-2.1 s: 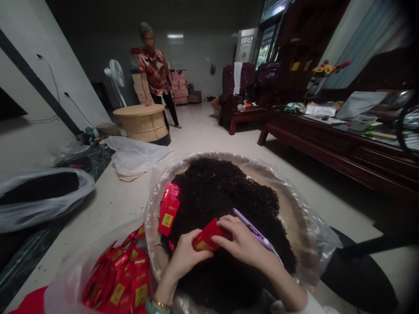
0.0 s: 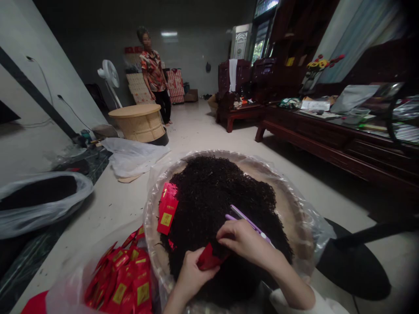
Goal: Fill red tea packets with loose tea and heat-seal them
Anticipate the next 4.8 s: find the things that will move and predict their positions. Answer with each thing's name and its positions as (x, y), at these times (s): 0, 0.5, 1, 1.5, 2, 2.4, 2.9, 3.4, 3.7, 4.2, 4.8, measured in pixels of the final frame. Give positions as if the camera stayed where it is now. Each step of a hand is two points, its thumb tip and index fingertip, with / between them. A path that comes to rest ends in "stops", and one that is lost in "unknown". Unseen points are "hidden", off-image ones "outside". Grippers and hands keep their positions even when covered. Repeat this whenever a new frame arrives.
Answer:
red tea packet: (211, 257) (214, 271) (211, 274) (217, 280) (220, 281) (219, 277) (214, 268) (215, 267) (216, 276) stops
purple heat sealer: (251, 225) (251, 225) (251, 225) (251, 225) (251, 225) (251, 225) (240, 220) (234, 233) (219, 246) (222, 241) (223, 242)
left hand: (217, 268)/(215, 260) (216, 259)/(215, 248) (210, 247)/(213, 252) (227, 268)/(222, 258) (227, 260)/(226, 261) (229, 261)/(227, 261) (221, 249)/(221, 247) (222, 248)/(222, 249) (225, 253)/(224, 254) (223, 254)/(221, 251) (222, 253)/(220, 242)
right hand: (220, 238)/(216, 244) (208, 255)/(211, 260) (215, 244)/(217, 251) (207, 249)/(216, 256) (208, 255)/(213, 261) (207, 254)/(213, 260) (239, 227)/(238, 216) (232, 240)/(227, 225) (216, 251)/(221, 256) (220, 245)/(223, 251) (219, 247)/(222, 251)

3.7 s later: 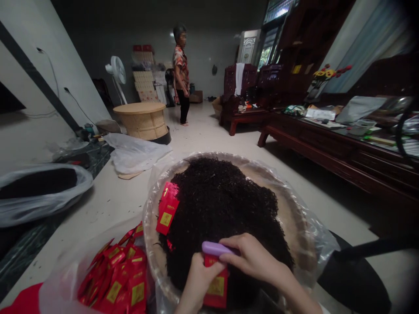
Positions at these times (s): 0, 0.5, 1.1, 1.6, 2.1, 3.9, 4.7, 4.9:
red tea packet: hidden hidden hidden hidden hidden hidden (168, 207) (185, 225)
purple heat sealer: (223, 250) (225, 246) (226, 247) (227, 247) (236, 232) (244, 235) (240, 231) (241, 230)
left hand: (226, 257)/(224, 258) (224, 259)/(221, 255) (223, 257)/(221, 246) (227, 264)/(223, 256) (224, 263)/(221, 253) unknown
right hand: (218, 256)/(222, 261) (221, 250)/(224, 256) (221, 251)/(223, 256) (223, 253)/(222, 254) (232, 236)/(227, 229) (212, 244)/(204, 241) (241, 240)/(240, 225) (245, 236)/(245, 223)

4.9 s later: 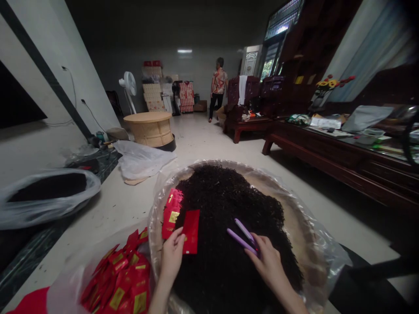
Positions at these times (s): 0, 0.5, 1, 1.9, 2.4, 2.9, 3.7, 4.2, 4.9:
red tea packet: (191, 231) (216, 254) (222, 261) (233, 257) (224, 279) (222, 286) (230, 282) (228, 277) (230, 278)
purple heat sealer: (246, 239) (268, 238) stops
left hand: (184, 233)/(184, 228) (211, 250)/(211, 243) (217, 259)/(216, 257) (219, 265)/(222, 261) (222, 272)/(228, 264) (220, 294)/(220, 270) (226, 287)/(228, 268) (219, 283)/(224, 268) (216, 284)/(226, 261)
right hand: (251, 246)/(250, 232) (226, 246)/(223, 227) (234, 248)/(228, 238) (238, 261)/(230, 256) (236, 281)/(226, 286) (241, 297)/(230, 313) (227, 286)/(226, 289) (233, 275)/(223, 276) (229, 271)/(214, 279)

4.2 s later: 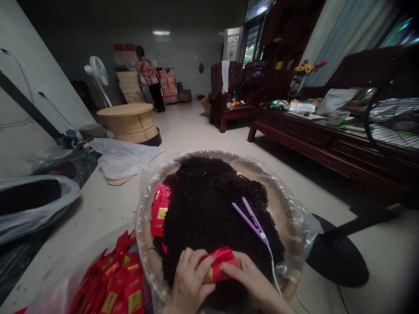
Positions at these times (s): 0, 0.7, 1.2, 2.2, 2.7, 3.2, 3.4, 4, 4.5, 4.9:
red tea packet: (217, 265) (219, 266) (211, 278) (192, 251) (185, 246) (185, 245) (187, 244) (188, 244) (196, 244) (202, 237)
left hand: (209, 272)/(213, 257) (206, 273)/(214, 251) (216, 290)/(215, 266) (191, 255)/(188, 238) (186, 249)/(179, 234) (187, 248)/(179, 234) (189, 248)/(182, 234) (189, 249)/(181, 234) (196, 247)/(189, 231) (200, 243)/(195, 225)
right hand: (220, 264)/(211, 266) (216, 261)/(204, 270) (211, 286)/(203, 297) (223, 237)/(227, 219) (196, 230)/(201, 205) (206, 238)/(215, 211) (200, 238)/(199, 218) (205, 234)/(203, 225) (230, 203)/(226, 205) (241, 196)/(220, 199)

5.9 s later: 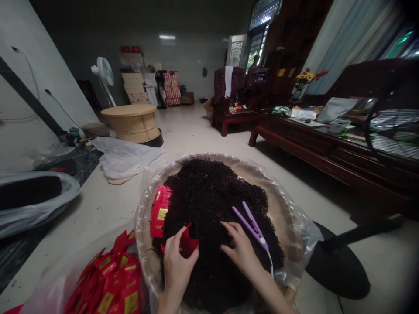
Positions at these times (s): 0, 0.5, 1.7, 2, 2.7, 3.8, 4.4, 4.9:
red tea packet: (189, 242) (186, 243) (192, 239) (193, 242) (188, 241) (201, 244) (203, 251) (204, 254)
left hand: (191, 243)/(185, 227) (188, 244)/(181, 229) (193, 243)/(185, 226) (192, 245)/(187, 226) (190, 243)/(185, 226) (209, 260)/(205, 244) (214, 264)/(208, 247) (217, 265)/(210, 252)
right hand: (223, 246)/(219, 222) (205, 243)/(212, 216) (203, 224)/(196, 220) (197, 246)/(194, 237) (215, 236)/(209, 228) (210, 227)/(208, 233) (206, 255)/(199, 251) (203, 266)/(200, 265)

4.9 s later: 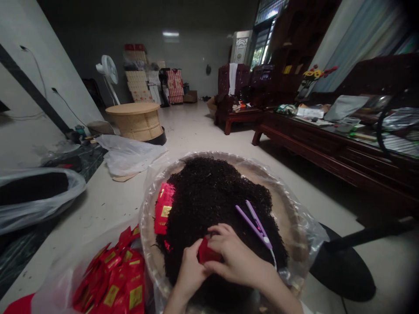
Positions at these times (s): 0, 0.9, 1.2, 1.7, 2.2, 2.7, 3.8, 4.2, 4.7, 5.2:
red tea packet: (208, 251) (213, 255) (214, 261) (220, 264) (210, 254) (209, 254) (210, 258) (202, 255) (209, 262) (209, 272)
purple heat sealer: (255, 225) (255, 225) (255, 225) (255, 225) (243, 213) (248, 215) (224, 236) (226, 235) (219, 240) (217, 241)
left hand: (220, 263)/(214, 250) (223, 268)/(217, 256) (224, 272)/(217, 256) (226, 293)/(225, 264) (222, 252)/(216, 247) (218, 254)/(213, 247) (220, 260)/(213, 250) (217, 259)/(211, 249) (219, 267)/(211, 247) (208, 239)/(208, 235)
right hand: (208, 263)/(204, 262) (210, 264)/(210, 252) (210, 248)/(211, 238) (211, 231)/(228, 244) (234, 214)/(237, 206) (244, 221)/(244, 210) (222, 247)/(216, 232) (222, 250)/(216, 229) (217, 246)/(211, 240) (214, 246)/(212, 244)

